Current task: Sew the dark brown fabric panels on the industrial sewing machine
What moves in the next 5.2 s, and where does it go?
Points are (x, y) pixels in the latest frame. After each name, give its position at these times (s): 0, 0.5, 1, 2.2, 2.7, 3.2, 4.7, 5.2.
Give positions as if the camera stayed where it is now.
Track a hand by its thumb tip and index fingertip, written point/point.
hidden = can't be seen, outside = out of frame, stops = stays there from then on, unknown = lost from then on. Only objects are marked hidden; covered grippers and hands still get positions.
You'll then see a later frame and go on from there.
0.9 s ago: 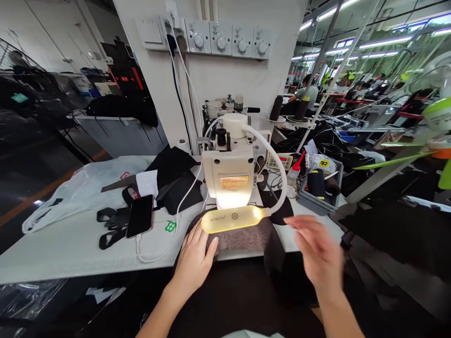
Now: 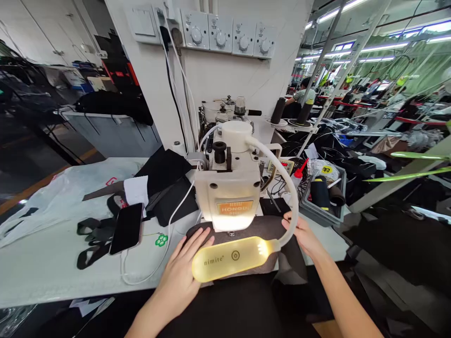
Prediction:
dark brown fabric panel: (236, 277) (235, 284) (223, 270) (227, 264) (234, 276) (235, 274) (238, 280) (238, 285)
left hand: (202, 262)/(213, 237) (202, 250)/(209, 225) (199, 250)/(208, 228) (205, 253)/(207, 227) (210, 246)/(213, 225) (208, 249)/(213, 223) (214, 250)/(213, 227) (215, 253)/(214, 230)
right hand: (282, 220)/(285, 223) (252, 217)/(250, 220) (256, 244)/(247, 227) (258, 250)/(252, 227) (251, 246)/(249, 223) (252, 250)/(249, 223) unknown

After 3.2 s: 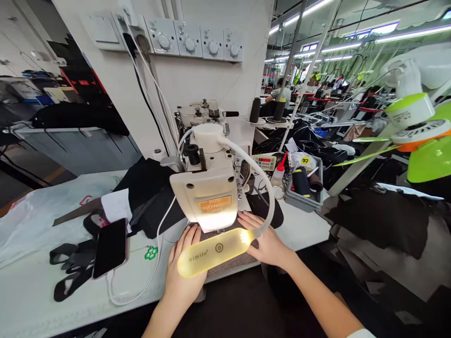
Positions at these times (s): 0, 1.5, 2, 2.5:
dark brown fabric panel: (229, 270) (233, 276) (233, 280) (226, 275)
left hand: (200, 252)/(202, 225) (205, 251)/(203, 229) (207, 254)/(204, 232) (179, 245)/(179, 237)

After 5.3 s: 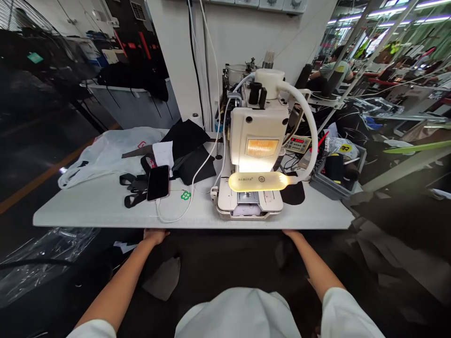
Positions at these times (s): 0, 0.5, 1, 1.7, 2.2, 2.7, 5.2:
dark brown fabric panel: (225, 258) (223, 259) (214, 258) (233, 257) (234, 261) (232, 261) (258, 217)
left hand: (170, 231)/(167, 225) (178, 243)/(176, 239) (165, 236)/(161, 230) (217, 263)/(217, 257) (222, 260)/(223, 255) (212, 257)/(213, 260) unknown
right hand: (274, 221)/(274, 215) (261, 242)/(262, 227) (267, 247)/(262, 242) (256, 257)/(253, 252) (247, 261)/(246, 253) (257, 252)/(257, 257) (273, 204)/(269, 185)

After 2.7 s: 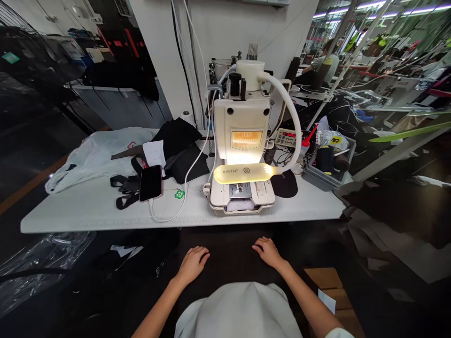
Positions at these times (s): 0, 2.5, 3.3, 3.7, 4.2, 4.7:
dark brown fabric panel: (229, 255) (251, 211) (250, 211) (246, 212) stops
right hand: (253, 245)/(254, 251) (265, 197)/(260, 179) stops

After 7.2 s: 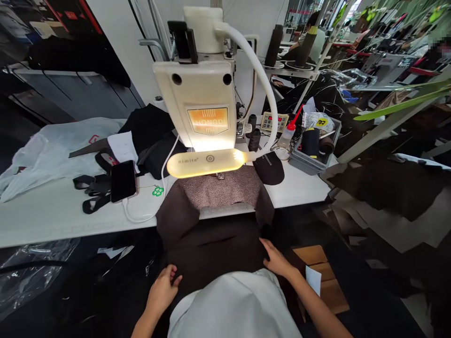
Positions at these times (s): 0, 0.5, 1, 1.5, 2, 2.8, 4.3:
dark brown fabric panel: (217, 221) (217, 221) (217, 220) (217, 216) (218, 207) (210, 196) (219, 199)
left hand: (176, 280)/(177, 274) (169, 287)/(173, 262) (156, 298)/(156, 274) (152, 217)/(155, 215) (175, 173)/(175, 177) (181, 175)/(185, 166) (196, 190)/(196, 168)
right hand: (267, 259)/(259, 240) (267, 265)/(257, 250) (259, 271)/(248, 263) (274, 195)/(271, 192) (257, 173)/(254, 177) (243, 159)/(240, 161) (240, 191)/(238, 177)

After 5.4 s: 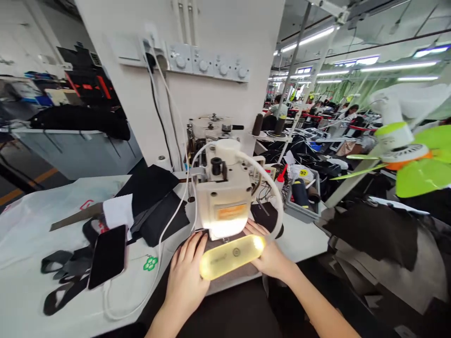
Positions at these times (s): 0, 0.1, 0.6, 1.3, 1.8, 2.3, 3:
dark brown fabric panel: (233, 280) (233, 280) (233, 280) (232, 278) (228, 284) (224, 285) (224, 284)
left hand: (206, 260)/(207, 237) (208, 259)/(207, 236) (208, 259)/(207, 237) (209, 259)/(208, 236) (193, 297)/(194, 278) unknown
right hand: (246, 251)/(241, 229) (246, 252)/(241, 228) (246, 250)/(241, 226) (246, 249)/(241, 226) (264, 274)/(258, 260) (239, 322)/(231, 308) (234, 317)/(228, 307)

